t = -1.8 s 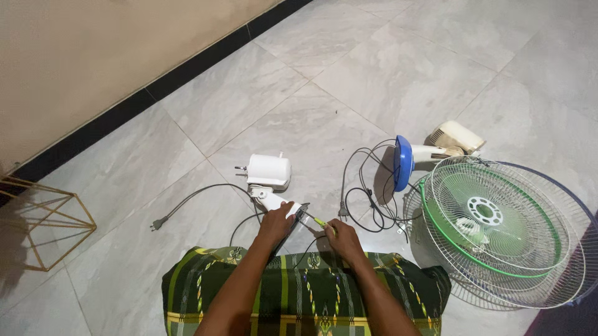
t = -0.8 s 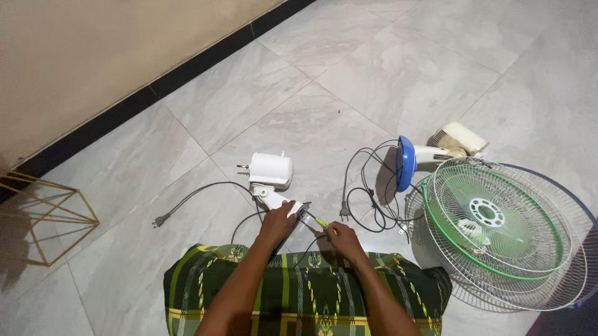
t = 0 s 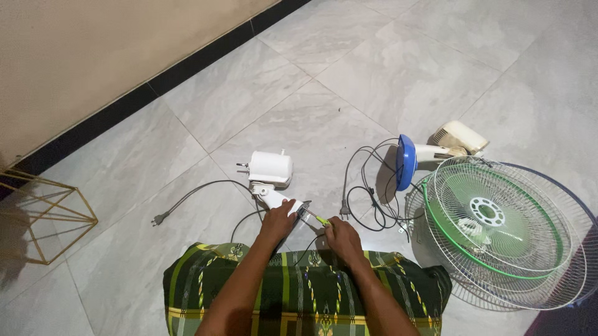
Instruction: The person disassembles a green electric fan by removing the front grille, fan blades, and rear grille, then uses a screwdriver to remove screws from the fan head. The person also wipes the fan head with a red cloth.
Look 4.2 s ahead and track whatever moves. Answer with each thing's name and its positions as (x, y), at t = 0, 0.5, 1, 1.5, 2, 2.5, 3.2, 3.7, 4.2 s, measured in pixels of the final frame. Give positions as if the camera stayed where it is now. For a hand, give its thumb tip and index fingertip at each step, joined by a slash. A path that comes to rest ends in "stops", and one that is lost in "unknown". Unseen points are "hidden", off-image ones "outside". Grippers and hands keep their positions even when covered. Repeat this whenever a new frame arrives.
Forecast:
green-handled screwdriver: (320, 218) (320, 220) (320, 219) (320, 219) (320, 219) (320, 218) (323, 220) (333, 217) (340, 218)
left hand: (295, 215)/(293, 200) (295, 214)/(293, 199) (295, 215)/(293, 200) (296, 216)/(293, 201) (295, 215)/(293, 200) (293, 215)/(291, 204) (298, 211)/(303, 204) (318, 220)/(317, 218) (320, 224)/(319, 219)

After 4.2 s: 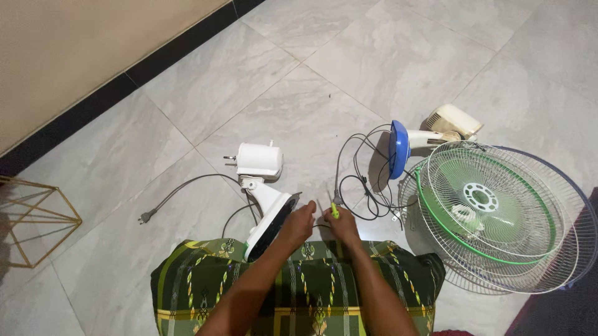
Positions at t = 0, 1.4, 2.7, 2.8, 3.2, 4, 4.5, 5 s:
green-handled screwdriver: (334, 208) (328, 211) (310, 217) stops
left hand: (314, 217)/(312, 211) (289, 206)/(286, 195) (289, 210)/(287, 191) stops
right hand: (326, 213)/(326, 216) (323, 219)/(331, 216) (315, 221)/(310, 220) stops

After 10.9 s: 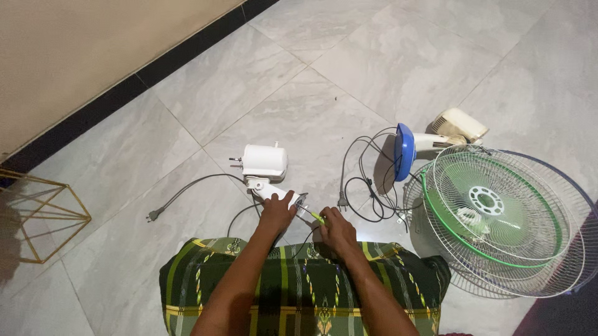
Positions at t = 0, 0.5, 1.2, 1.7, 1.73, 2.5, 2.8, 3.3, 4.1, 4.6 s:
green-handled screwdriver: (316, 216) (317, 215) (315, 217) (315, 215) (315, 215) (334, 207) (330, 215) (335, 236) (321, 220) (318, 216)
left hand: (294, 208)/(291, 191) (295, 207)/(292, 190) (290, 208)/(296, 194) (289, 210)/(298, 200) (288, 210)/(298, 200) (312, 206)/(314, 200) (322, 222)/(318, 215) (303, 206)/(299, 206) (292, 208)/(286, 191) (294, 204)/(286, 190)
right hand: (321, 227)/(323, 216) (321, 223)/(324, 217) (319, 226)/(323, 219) (317, 224)/(321, 213) (318, 225)/(321, 213) (327, 218)/(327, 211) (323, 224)/(323, 222) (337, 247)/(340, 241) (324, 226)/(327, 223) (321, 222)/(324, 220)

